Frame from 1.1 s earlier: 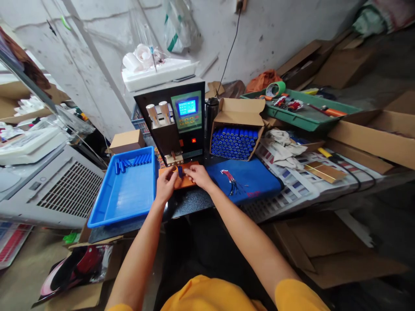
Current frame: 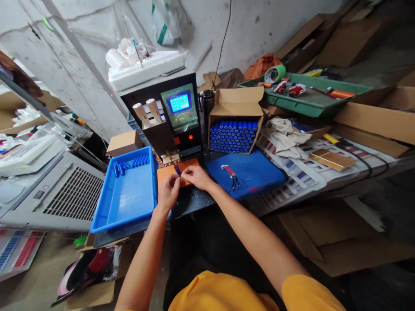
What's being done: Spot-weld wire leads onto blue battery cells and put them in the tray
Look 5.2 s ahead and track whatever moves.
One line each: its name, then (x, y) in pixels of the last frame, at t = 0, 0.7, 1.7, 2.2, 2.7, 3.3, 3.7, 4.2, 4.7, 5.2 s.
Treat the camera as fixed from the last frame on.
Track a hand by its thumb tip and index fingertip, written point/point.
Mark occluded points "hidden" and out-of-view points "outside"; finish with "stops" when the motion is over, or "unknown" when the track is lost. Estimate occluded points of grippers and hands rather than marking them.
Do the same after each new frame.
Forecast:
blue battery cell: (178, 170) (175, 172) (175, 170) (175, 170) (175, 170) (181, 178) (214, 135) hidden hidden hidden
thin red and black wire lead: (181, 175) (184, 169) (178, 166) (178, 166) (178, 166) (186, 178) hidden hidden hidden hidden
left hand: (178, 179)/(179, 178) (179, 173)/(179, 171) (179, 173)/(179, 168) (178, 173)/(179, 171) (179, 172)/(180, 169) (183, 180)/(183, 174) (213, 140)/(209, 133) (221, 131)/(220, 121) (219, 148)/(218, 134) (203, 202)/(207, 197)
right hand: (181, 174)/(182, 176) (185, 165)/(187, 170) (177, 164)/(179, 168) (177, 165)/(177, 168) (177, 165)/(179, 170) (220, 168)/(221, 172) (267, 161)/(263, 164) (264, 164)/(260, 167) (260, 164)/(257, 166) (225, 169)/(224, 170)

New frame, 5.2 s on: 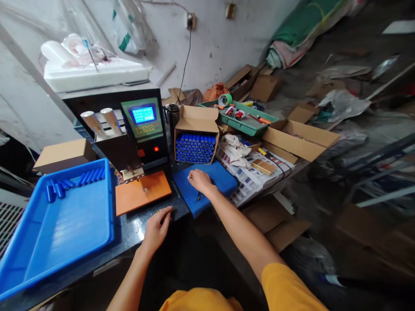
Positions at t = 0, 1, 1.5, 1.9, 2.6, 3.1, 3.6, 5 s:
blue battery cell: (51, 194) (51, 194) (51, 194) (51, 194) (51, 194) (51, 194) hidden (139, 185)
thin red and black wire lead: hidden (193, 181) (192, 180) (198, 174) (158, 189) (142, 193) (144, 186) (142, 179)
left hand: (170, 215)/(174, 209) (170, 215)/(174, 210) (170, 215)/(174, 210) (170, 214)/(173, 209) (154, 193)/(156, 194) (133, 197)/(137, 198) (66, 185)/(60, 184) (144, 186)/(144, 182)
right hand: (191, 178)/(190, 179) (195, 178)/(195, 182) (193, 177)/(194, 180) (196, 165)/(199, 170) (161, 178)/(165, 180) (143, 191)/(144, 193) (145, 185)/(147, 187) (143, 177)/(144, 179)

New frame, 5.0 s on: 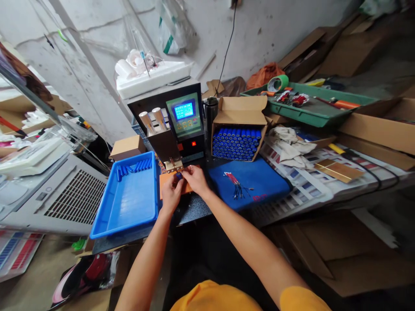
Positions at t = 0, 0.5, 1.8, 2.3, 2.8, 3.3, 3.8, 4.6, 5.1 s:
thin red and black wire lead: (181, 172) (180, 172) (182, 184) (182, 183) (183, 182) (187, 176) (185, 175) (180, 173) (180, 173)
left hand: (183, 179)/(182, 175) (182, 179)/(181, 175) (178, 190)/(177, 187) (178, 187)/(179, 187) (180, 187)/(181, 184) (183, 185)/(183, 175) (181, 180)/(182, 180) (181, 179)/(182, 176) (180, 179)/(182, 176)
right hand: (182, 171)/(182, 173) (181, 171)/(180, 172) (185, 176)/(187, 180) (183, 178)/(186, 182) (184, 177)/(187, 180) (187, 175)/(190, 177) (185, 173)/(189, 177) (181, 173)/(181, 174) (180, 173)/(180, 174)

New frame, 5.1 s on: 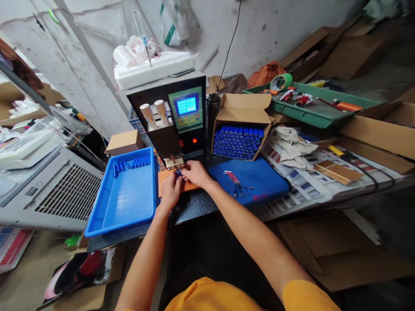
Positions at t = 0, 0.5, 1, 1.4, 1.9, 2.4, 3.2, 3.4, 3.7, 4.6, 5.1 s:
blue battery cell: (178, 174) (178, 174) (177, 174) (183, 182) (221, 134) hidden hidden hidden hidden hidden hidden
thin red and black wire lead: (180, 170) (180, 171) (184, 171) (189, 183) hidden hidden hidden hidden hidden hidden hidden
left hand: (180, 177)/(182, 173) (180, 177)/(182, 175) (181, 176)/(182, 173) (187, 183)/(186, 175) (220, 139)/(219, 131) (220, 136)/(224, 125) (208, 203)/(211, 195) (203, 209)/(205, 204) (203, 209)/(206, 204) (212, 183)/(213, 180) (212, 184)/(213, 186)
right hand: (180, 171)/(180, 171) (181, 171)/(181, 172) (186, 172)/(188, 175) (232, 162)/(232, 166) (260, 166)/(256, 170) (260, 166)/(256, 170) (251, 168)/(249, 170) (234, 171)/(232, 172) (224, 174)/(223, 176) (215, 160)/(215, 163) (210, 163)/(209, 167)

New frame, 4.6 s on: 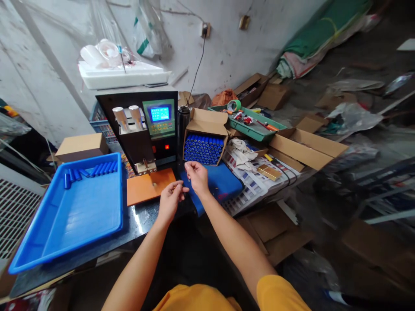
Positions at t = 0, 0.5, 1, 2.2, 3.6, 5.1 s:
blue battery cell: (67, 181) (67, 181) (67, 181) (67, 181) hidden (150, 177)
thin red and black wire lead: (185, 177) (182, 182) (179, 182) (156, 191) (156, 180) (159, 179)
left hand: (183, 184)/(184, 182) (184, 185)/(184, 187) (180, 186)/(181, 189) (150, 192)/(152, 194) (94, 199)/(89, 200) (151, 178)/(148, 176)
right hand: (186, 163)/(186, 166) (182, 166)/(180, 169) (178, 168)/(177, 170) (157, 187)/(159, 188) (157, 179)/(160, 181) (162, 176)/(163, 178)

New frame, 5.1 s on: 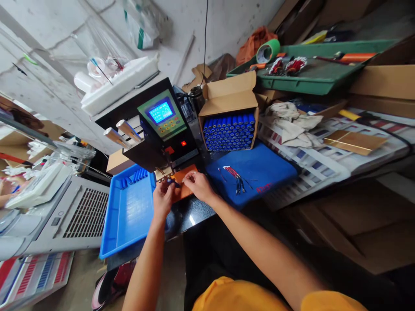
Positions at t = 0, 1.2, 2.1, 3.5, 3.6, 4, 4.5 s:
thin red and black wire lead: (181, 182) (173, 177) (173, 177) (177, 189) (177, 190) (178, 185) (180, 181)
left hand: (174, 182)/(172, 180) (176, 183)/(175, 176) (176, 183)/(175, 176) (179, 193)/(182, 194) (179, 192)/(181, 193) (179, 194)/(179, 187) (178, 186)/(179, 181)
right hand: (183, 179)/(184, 181) (173, 176)/(174, 177) (172, 177)/(173, 177) (176, 188)/(179, 189) (177, 191)/(178, 192) (178, 184)/(181, 186) (179, 177)/(184, 180)

